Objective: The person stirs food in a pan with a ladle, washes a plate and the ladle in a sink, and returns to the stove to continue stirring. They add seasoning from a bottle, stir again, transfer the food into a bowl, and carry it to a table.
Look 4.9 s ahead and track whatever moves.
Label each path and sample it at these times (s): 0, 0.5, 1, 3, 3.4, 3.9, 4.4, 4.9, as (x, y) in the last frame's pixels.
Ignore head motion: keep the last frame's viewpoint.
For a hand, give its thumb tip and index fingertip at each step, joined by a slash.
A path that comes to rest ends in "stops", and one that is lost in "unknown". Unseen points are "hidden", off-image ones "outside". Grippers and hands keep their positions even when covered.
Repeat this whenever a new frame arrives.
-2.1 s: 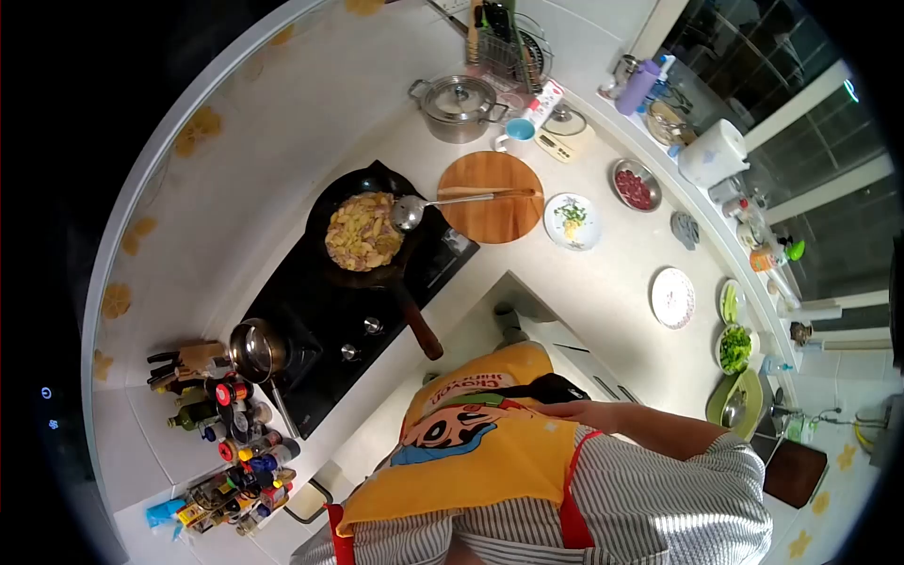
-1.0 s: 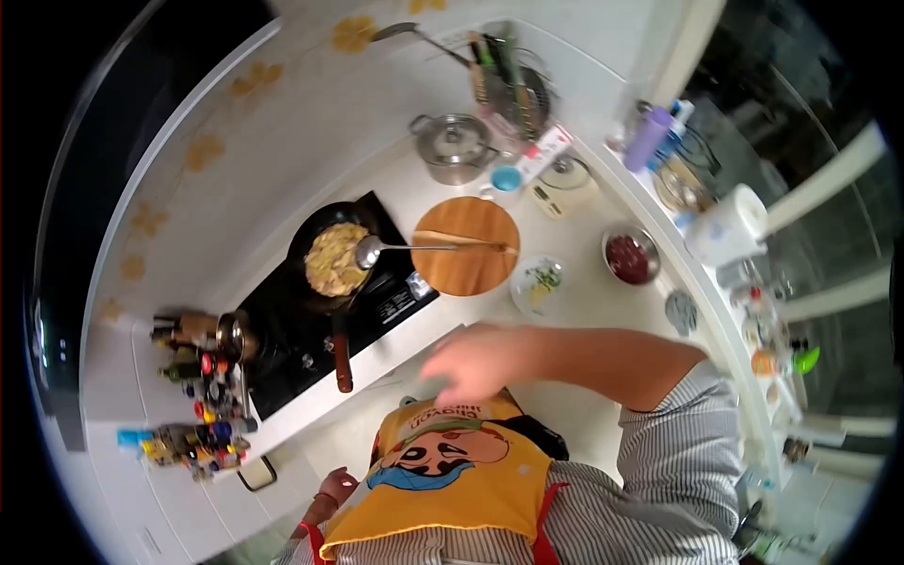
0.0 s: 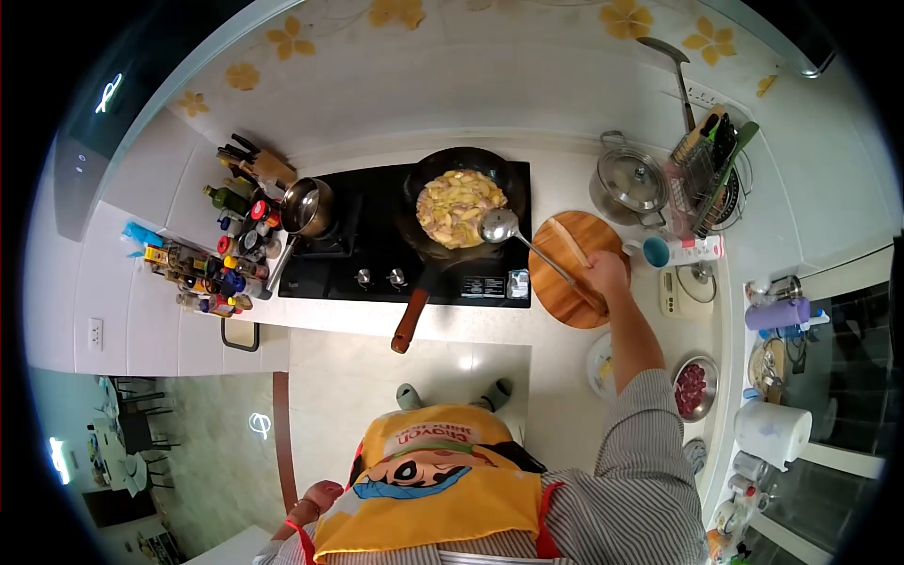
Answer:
round wooden lid: (576, 268) (574, 264) (579, 233) (755, 203) (730, 199) (737, 199) (733, 190) (733, 190)
steel ladle with wooden handle: (538, 253) (538, 253) (538, 253) (538, 253) (538, 253) (538, 253) (539, 255) (490, 202)
left hand: (343, 493)/(342, 493) (337, 482)/(338, 481) (330, 490)/(338, 489) (366, 384)/(362, 391) (373, 394)/(369, 401) (371, 406)/(367, 411) (359, 422)/(357, 424) (352, 357)/(356, 358)
right hand: (587, 272)/(593, 267) (586, 265)/(589, 265) (585, 247)/(590, 239) (765, 205)/(760, 200) (758, 197)/(746, 197) (753, 227)/(761, 226) (583, 303)/(595, 290) (524, 278)/(533, 255)

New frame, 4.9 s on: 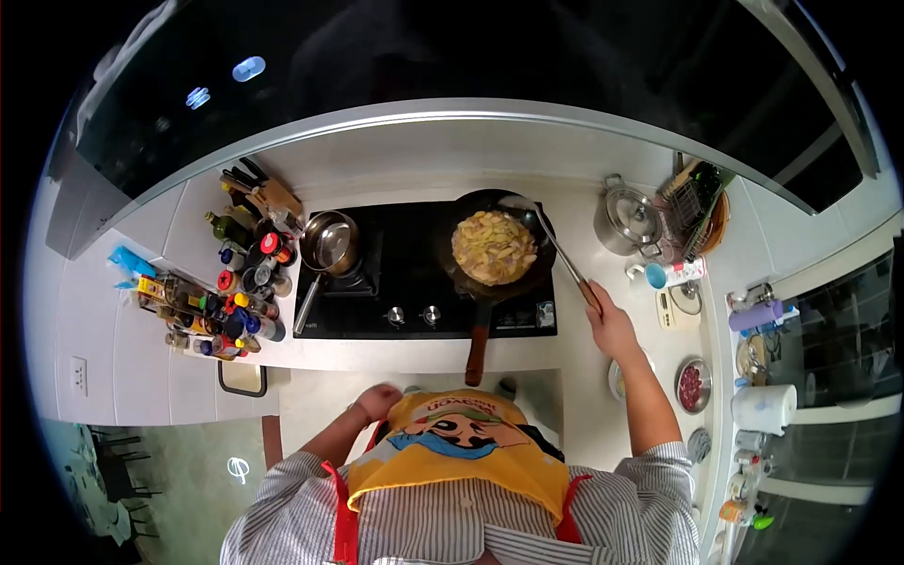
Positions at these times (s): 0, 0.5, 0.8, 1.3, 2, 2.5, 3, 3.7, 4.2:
steel ladle with wooden handle: (557, 246) (510, 262) (527, 254) (520, 274) (516, 269) (528, 258) (519, 268) (523, 274) (546, 247)
left hand: (402, 397)/(401, 397) (478, 360)/(481, 361) (480, 363)/(478, 364) (482, 364)/(479, 369) stops
right hand: (588, 309)/(592, 290) (536, 296)/(533, 272) (578, 294)/(565, 271) (559, 307)/(551, 284) (552, 302)/(550, 282) (564, 299)/(561, 278) (559, 298)/(554, 277) (566, 307)/(560, 288) (578, 291)/(574, 270)

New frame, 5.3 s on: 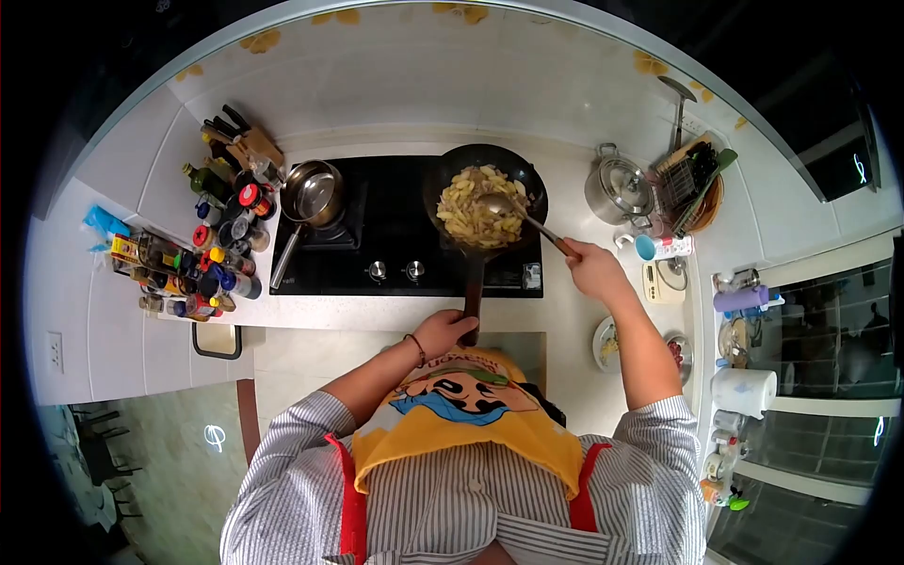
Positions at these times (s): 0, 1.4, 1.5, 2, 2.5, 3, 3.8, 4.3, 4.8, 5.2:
steel ladle with wooden handle: (534, 223) (546, 209) (549, 213) (535, 202) (503, 222) (517, 216) (514, 230) (503, 233) (520, 231) (535, 226)
right hand: (569, 257)/(561, 239) (574, 258)/(573, 236) (573, 266)/(572, 243) (553, 255)/(556, 231) (530, 255)/(523, 227) (580, 258)/(563, 233) (571, 256)/(563, 247) (555, 247)/(564, 247) (577, 249)/(577, 244) (588, 258)/(590, 251)

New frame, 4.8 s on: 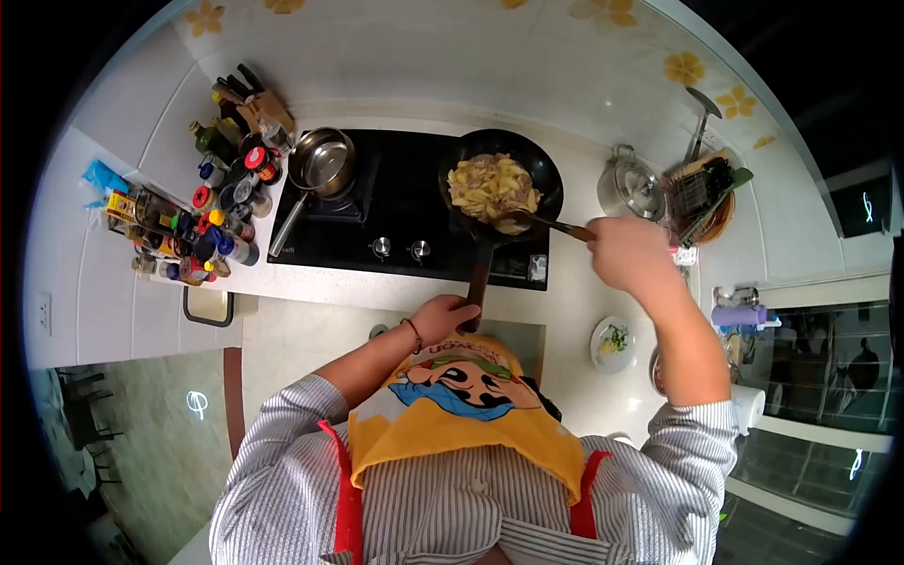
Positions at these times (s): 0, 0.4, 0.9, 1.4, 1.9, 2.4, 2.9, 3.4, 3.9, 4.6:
steel ladle with wooden handle: (544, 222) (558, 218) (549, 262) (558, 246) (527, 193) (506, 204) (524, 196) (524, 230) (548, 236) (561, 227)
right hand: (600, 247)/(599, 242) (608, 257)/(610, 251) (570, 325)/(574, 319) (576, 325)/(576, 321) (568, 264)/(566, 232) (561, 266)/(547, 233) (573, 259)/(562, 224) (594, 288)/(577, 258) (602, 288)/(600, 266) (614, 268)/(612, 258)

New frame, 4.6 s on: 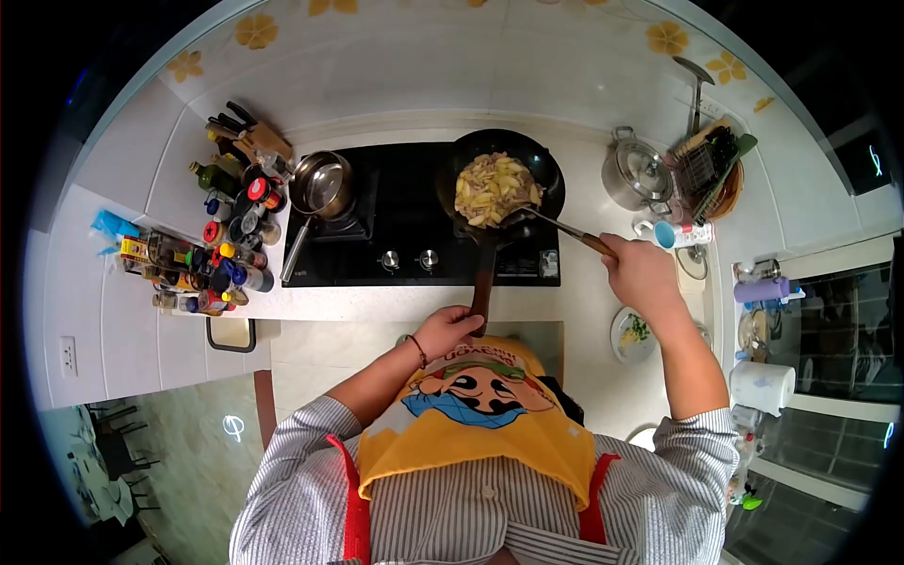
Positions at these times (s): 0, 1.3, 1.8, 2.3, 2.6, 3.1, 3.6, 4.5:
steel ladle with wooden handle: (554, 222) (468, 200) (475, 170) (491, 152) (531, 155) (576, 198) (588, 218) (538, 217)
left hand: (478, 318)/(481, 321) (477, 319)/(480, 324) (477, 320)/(479, 324) (477, 319)/(480, 324) (477, 319)/(480, 323) (478, 319)/(481, 321) (477, 316)/(480, 317) (538, 273)/(542, 284)
right hand: (614, 258)/(612, 248) (475, 188)/(483, 181) (479, 140)/(498, 144) (504, 117)/(522, 125) (568, 129)/(580, 144) (632, 201)/(635, 213) (645, 250)/(641, 262) (565, 365)/(558, 342)

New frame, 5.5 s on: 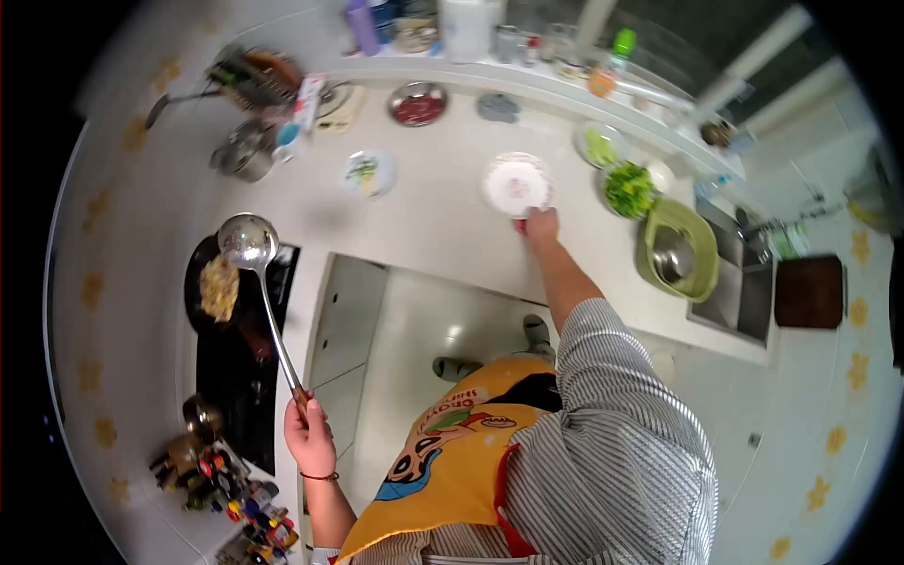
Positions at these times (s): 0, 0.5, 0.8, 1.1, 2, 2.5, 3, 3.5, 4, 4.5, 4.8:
steel ladle with wooden handle: (273, 328) (680, 233) (794, 246) (814, 274) (811, 265) (807, 271) (739, 272) (421, 419) (182, 359) (161, 332) (167, 326)
white plate with pink floral pattern: (517, 185) (723, 283) (766, 292) (766, 279) (768, 276) (766, 287) (762, 269) (578, 166) (199, 228) (165, 261) (155, 264)
left hand: (314, 402)/(314, 395) (655, 320)/(647, 316) (773, 286)/(770, 279) (796, 268)/(795, 262) (795, 262)/(794, 258) (792, 282)/(790, 276) (733, 331)/(722, 318) (439, 490)/(440, 467) (197, 390)/(202, 384) (171, 353)/(174, 350) (176, 351)/(181, 348)
right hand: (534, 209)/(537, 212) (739, 304)/(731, 298) (769, 309)/(764, 306) (765, 295)/(760, 290) (764, 289)/(760, 285) (763, 300)/(759, 297) (780, 281)/(774, 274) (640, 178)/(623, 175) (211, 199)/(211, 206) (154, 232)/(158, 230) (145, 241)/(147, 238)

